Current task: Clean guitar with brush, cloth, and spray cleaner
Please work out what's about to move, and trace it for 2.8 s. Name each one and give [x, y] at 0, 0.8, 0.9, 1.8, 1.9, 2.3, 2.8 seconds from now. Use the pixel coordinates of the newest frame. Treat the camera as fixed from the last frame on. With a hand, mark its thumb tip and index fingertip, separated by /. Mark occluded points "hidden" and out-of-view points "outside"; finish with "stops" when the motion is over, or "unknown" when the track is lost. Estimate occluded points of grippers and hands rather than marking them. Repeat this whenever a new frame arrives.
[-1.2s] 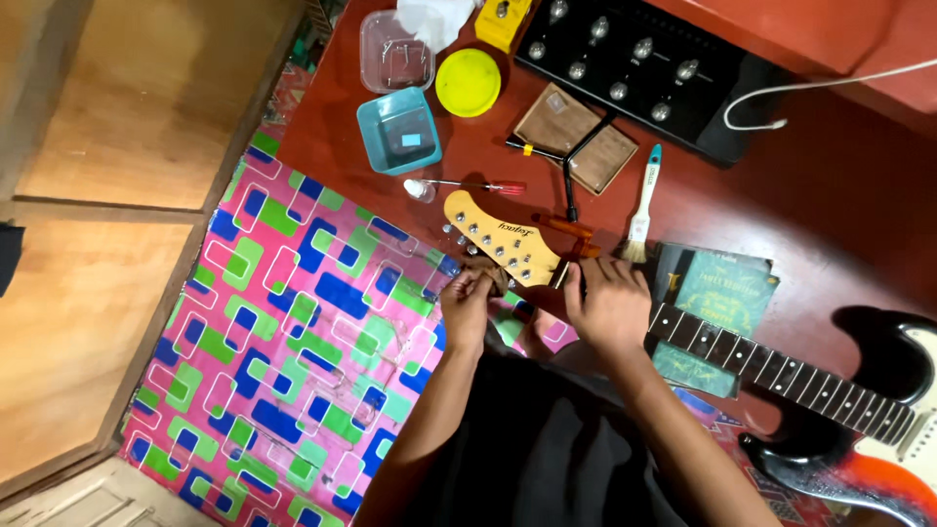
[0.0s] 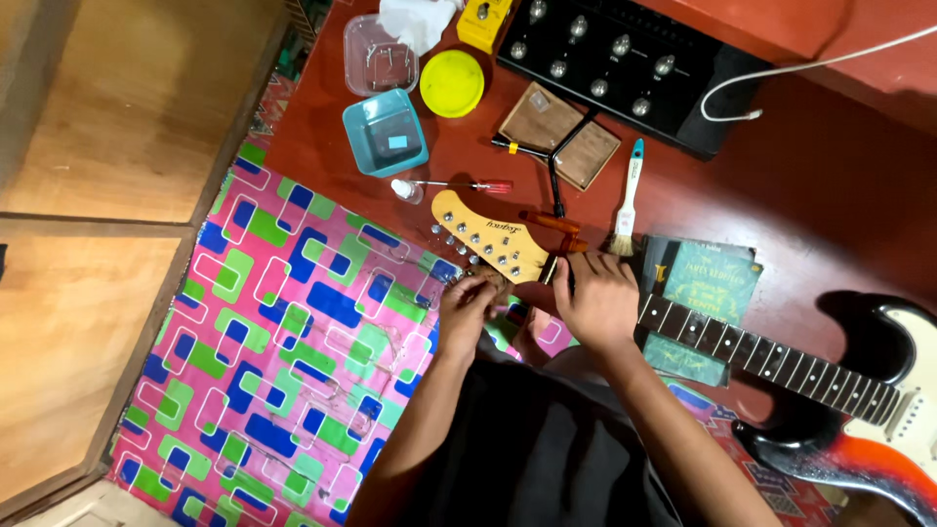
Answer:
small brown cloth: [489, 283] [497, 287] [504, 287] [526, 302] [591, 259] [715, 201] [715, 201]
left hand: [498, 285]/[495, 279] [501, 278]/[507, 278] [496, 274]/[510, 282] [527, 312]/[547, 310] [598, 282]/[615, 255] [750, 323]/[742, 233] [677, 330]/[711, 288]
right hand: [563, 262]/[570, 267] [558, 269]/[567, 260] [555, 288]/[567, 248] [783, 450]/[862, 424] [837, 454]/[924, 440] outside outside

